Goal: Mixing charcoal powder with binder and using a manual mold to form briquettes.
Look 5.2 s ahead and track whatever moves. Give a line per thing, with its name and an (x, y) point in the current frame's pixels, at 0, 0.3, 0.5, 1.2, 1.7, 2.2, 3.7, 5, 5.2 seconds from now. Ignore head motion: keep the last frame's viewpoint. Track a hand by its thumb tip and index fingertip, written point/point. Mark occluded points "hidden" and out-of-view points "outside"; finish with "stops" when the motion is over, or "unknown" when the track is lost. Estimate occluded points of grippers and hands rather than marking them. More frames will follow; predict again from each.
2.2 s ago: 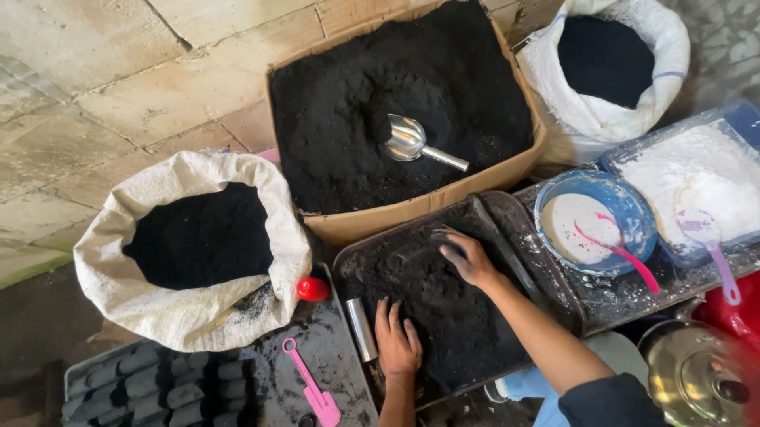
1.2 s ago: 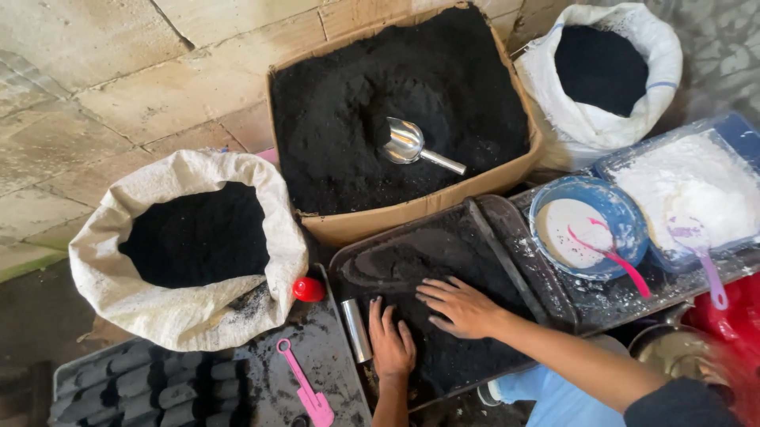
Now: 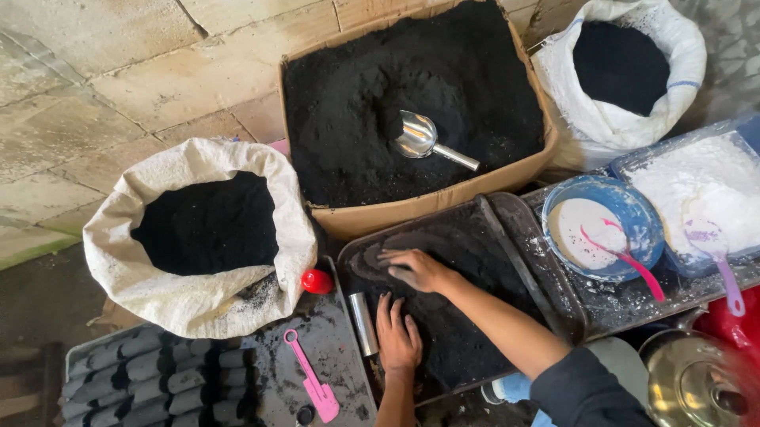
left hand: (406, 315)/(401, 299) (403, 316)/(401, 298) (401, 316)/(400, 299) (407, 317)/(402, 301) (407, 320)/(404, 303) (414, 317)/(403, 297) (457, 374)/(414, 325) (440, 272)/(431, 278) (422, 285)/(413, 268)
right hand: (387, 271)/(380, 263) (419, 326)/(415, 298) (414, 315)/(420, 310) (455, 306)/(458, 289) (439, 322)/(445, 297) (440, 275)/(450, 263) (476, 394)/(481, 306) (442, 303)/(441, 281) (445, 324)/(455, 264)

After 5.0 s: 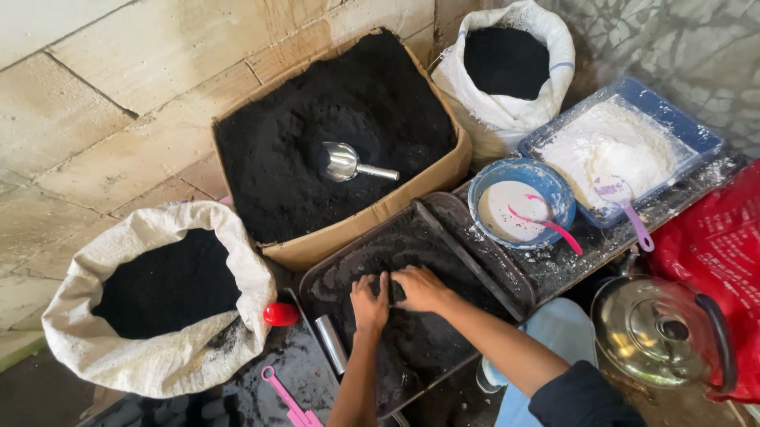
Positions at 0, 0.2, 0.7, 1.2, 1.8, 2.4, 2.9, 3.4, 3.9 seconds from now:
steel tube mold: (332, 344) (332, 344) (332, 344) (346, 331) (382, 353) (400, 354) (371, 391) (377, 387) (392, 344)
damp black charcoal mixture: (401, 302) (388, 299) (392, 310) (397, 302) (401, 304) (399, 300) (396, 305) (395, 296) (388, 293)
left hand: (384, 274)/(381, 282) (363, 289)/(357, 277) (356, 331)/(342, 318) (356, 338)/(333, 318) (371, 336)/(353, 325) (385, 345)/(389, 334) (384, 364)/(381, 371) (391, 363)/(390, 370) (404, 326)/(401, 331)
right hand: (395, 302)/(392, 283) (389, 318)/(393, 264) (372, 300)/(376, 286) (394, 307)/(395, 268) (409, 327)/(421, 283) (396, 360)/(396, 333) (396, 329)/(418, 262) (374, 297)/(373, 279) (386, 259)/(381, 257)

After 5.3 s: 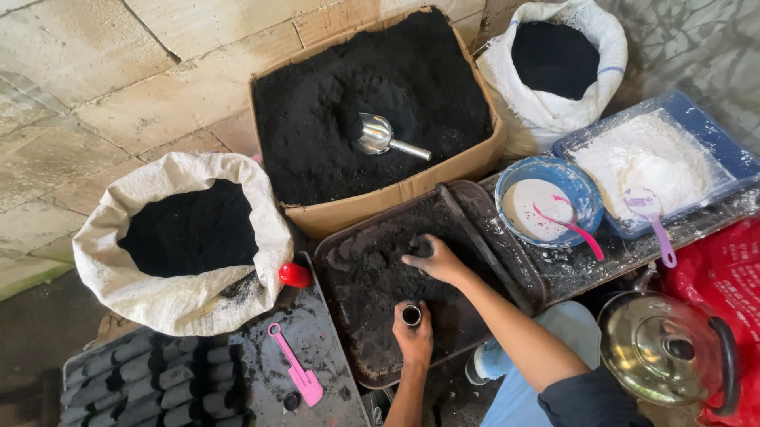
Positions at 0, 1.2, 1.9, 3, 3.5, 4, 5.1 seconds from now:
right hand: (403, 258)/(423, 237) (420, 257)/(419, 249) (421, 241)/(424, 242) (409, 293)/(427, 266) (412, 321)/(404, 300) (416, 316)/(420, 317) (437, 314)/(438, 269)

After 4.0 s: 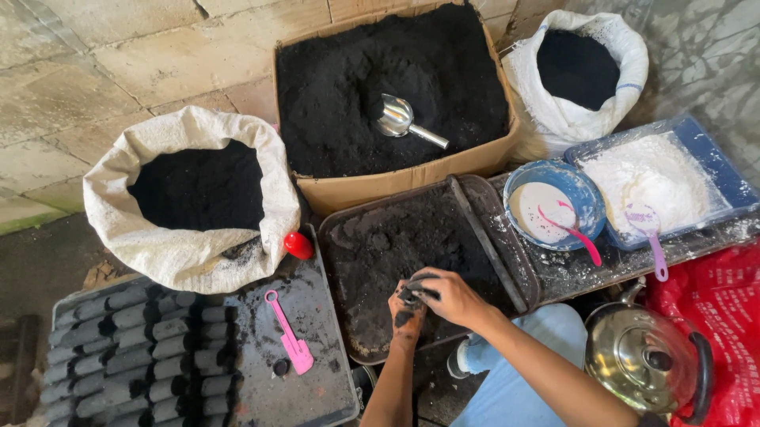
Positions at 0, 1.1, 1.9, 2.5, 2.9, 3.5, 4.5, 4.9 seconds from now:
right hand: (416, 295)/(420, 297) (434, 298)/(441, 255) (419, 269)/(421, 269) (417, 303)/(411, 292) (410, 260)/(416, 223) (398, 253)/(411, 240) (447, 228)/(436, 254) (456, 239)/(453, 252)

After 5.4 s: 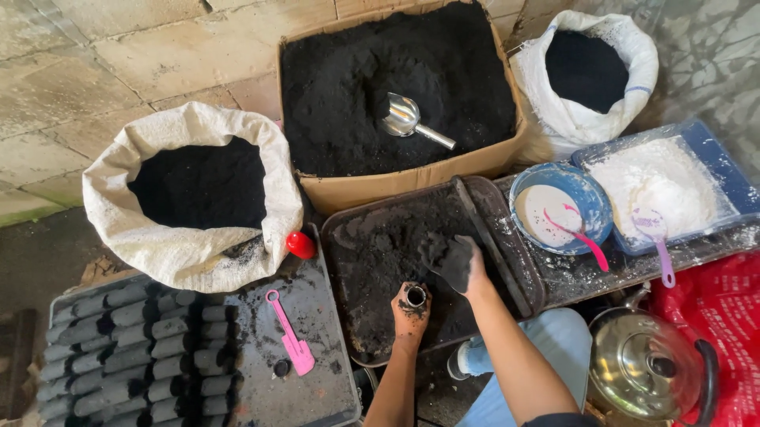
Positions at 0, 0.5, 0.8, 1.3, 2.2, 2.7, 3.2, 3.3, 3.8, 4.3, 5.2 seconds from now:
right hand: (454, 232)/(437, 234) (461, 236)/(462, 252) (435, 257)/(446, 247) (417, 290)/(421, 279) (423, 297)/(426, 295) (428, 275)/(435, 241) (420, 275)/(419, 267) (419, 287)/(416, 281) (443, 270)/(436, 252) (425, 270)/(418, 269) (414, 324)/(402, 293)

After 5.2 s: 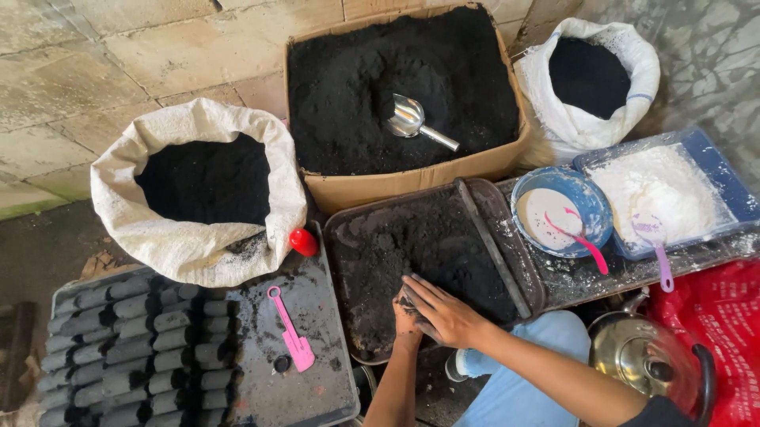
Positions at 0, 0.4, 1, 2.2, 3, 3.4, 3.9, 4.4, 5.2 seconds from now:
long gray tamping rod: (494, 249) (494, 249) (494, 249) (494, 253) (503, 219) (484, 262) (425, 275) (445, 267) (424, 267)
right hand: (412, 322)/(401, 290) (430, 288)/(416, 261) (422, 288)/(417, 294) (489, 269)/(488, 252) (495, 211)/(489, 227) (470, 237)/(476, 273) (404, 268)/(415, 290) (418, 248)/(431, 290) (400, 251)/(420, 283)

